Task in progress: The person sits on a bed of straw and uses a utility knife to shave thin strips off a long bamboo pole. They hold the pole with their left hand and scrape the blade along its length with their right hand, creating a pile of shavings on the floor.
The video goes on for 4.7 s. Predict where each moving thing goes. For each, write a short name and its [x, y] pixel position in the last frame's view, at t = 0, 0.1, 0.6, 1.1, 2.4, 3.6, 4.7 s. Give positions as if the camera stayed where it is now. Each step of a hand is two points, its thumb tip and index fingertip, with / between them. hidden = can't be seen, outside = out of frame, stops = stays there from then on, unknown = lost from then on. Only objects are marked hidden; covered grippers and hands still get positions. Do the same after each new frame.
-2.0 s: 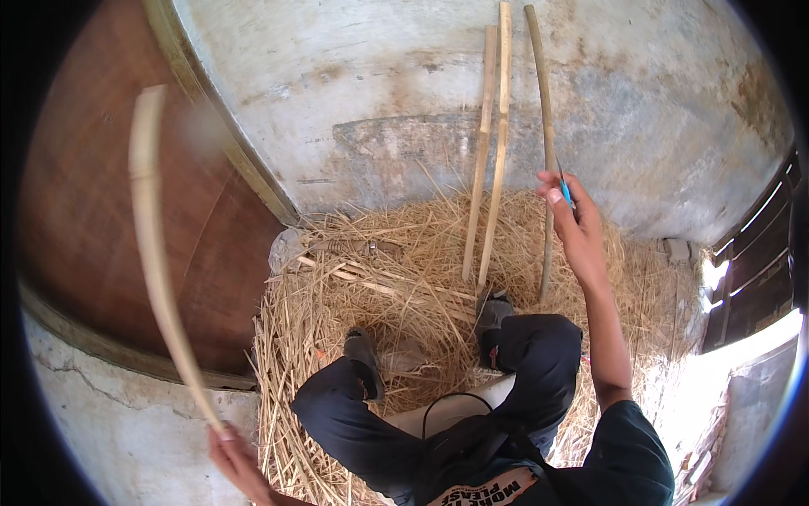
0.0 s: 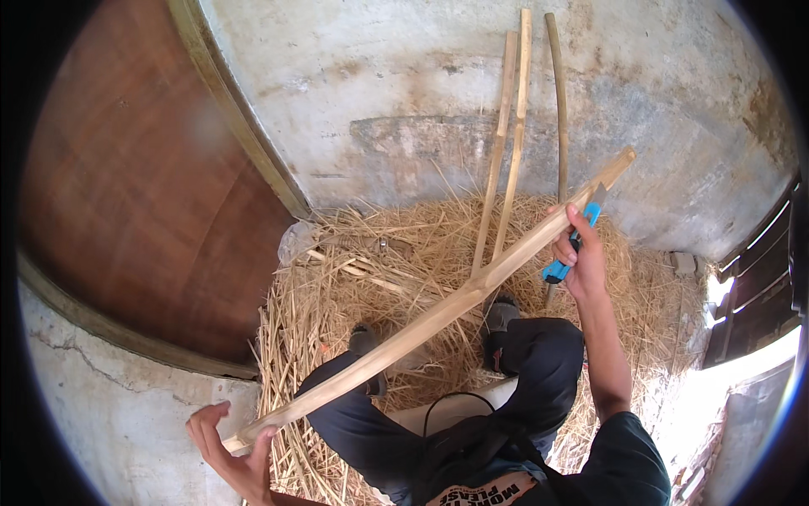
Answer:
long split bamboo strip: [449, 310] [458, 303] [496, 287] [360, 216] [434, 212] [453, 213] [506, 226]
blue utility knife: [578, 234] [588, 232] [612, 193] [536, 233] [434, 352] [444, 337] [562, 201]
left hand: [294, 440]/[238, 407] [299, 438]/[251, 405] [340, 446]/[336, 443] [355, 421]/[369, 418] [412, 375]/[429, 382] [416, 384]/[424, 394] [431, 422]/[433, 427]
right hand: [574, 205]/[549, 211] [586, 196]/[560, 202] [613, 153]/[580, 156] [539, 216]/[514, 219] [432, 367]/[437, 340] [438, 353]/[444, 322] [544, 205]/[548, 204]

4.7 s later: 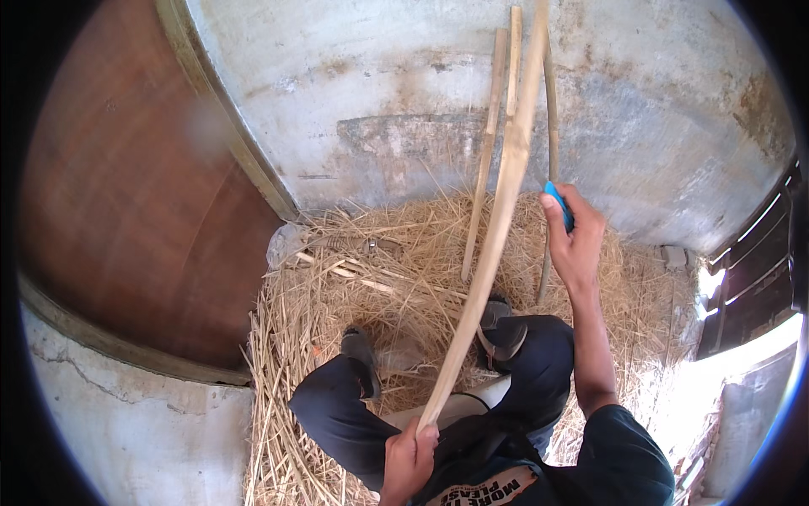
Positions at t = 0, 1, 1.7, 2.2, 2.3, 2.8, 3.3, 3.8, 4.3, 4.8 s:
long split bamboo strip: [499, 225] [485, 217] [498, 226] [491, 225] [488, 225] [473, 223] [483, 252] [485, 253] [452, 247] [464, 251]
blue utility knife: [556, 200] [472, 325] [501, 285] [500, 274] [497, 275] [486, 269] [516, 226] [514, 226] [543, 218] [524, 226]
left hand: [429, 424]/[431, 429] [411, 405]/[425, 412] [409, 414]/[419, 424] [409, 423]/[422, 435] [410, 424]/[422, 434] [411, 427]/[423, 436] [412, 437]/[424, 447] [408, 428]/[422, 440] [376, 426]/[374, 422] [370, 428]/[362, 426]
right hand: [538, 204]/[542, 202] [460, 344]/[471, 314] [481, 305]/[498, 283] [488, 287]/[500, 268] [484, 287]/[497, 268] [475, 280]/[488, 261] [504, 231]/[515, 220] [506, 234]/[502, 234] [517, 211]/[508, 215] [495, 231]/[493, 228]

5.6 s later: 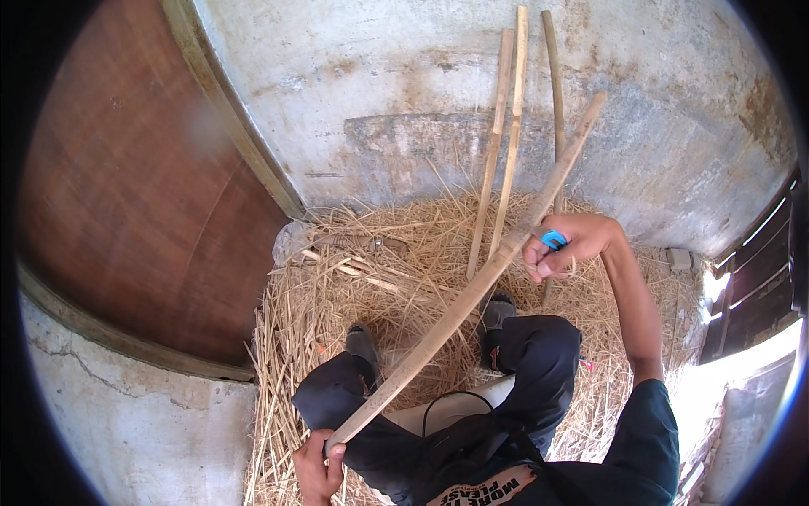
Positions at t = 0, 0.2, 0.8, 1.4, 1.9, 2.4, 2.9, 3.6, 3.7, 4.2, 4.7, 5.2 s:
long split bamboo strip: [480, 283] [502, 291] [449, 270] [450, 282] [388, 266] [374, 229] [444, 224] [468, 229] [458, 225] [446, 213] [431, 209] [426, 209]
blue utility knife: [552, 240] [568, 246] [511, 228] [510, 226] [499, 223] [490, 243] [477, 269] [502, 251] [503, 246] [443, 360] [436, 366] [433, 366]
left hand: [341, 441]/[333, 439] [343, 442]/[335, 439] [335, 437]/[325, 437] [335, 443]/[327, 443] [317, 436]/[315, 443] [342, 418]/[360, 428] [398, 394]/[428, 416] [459, 420]/[443, 425] [458, 415]/[436, 417] [468, 384]/[444, 362] [469, 377]/[444, 365] [457, 367]/[436, 366]
right hand: [542, 278]/[537, 279] [565, 283]/[556, 287] [487, 249]/[496, 241] [493, 257]/[498, 254] [479, 253]/[473, 219] [477, 254]/[466, 229] [454, 278]/[452, 289] [476, 259]/[468, 231] [484, 266]/[478, 231] [445, 371]/[442, 344] [448, 373]/[439, 349] [445, 373]/[434, 347]

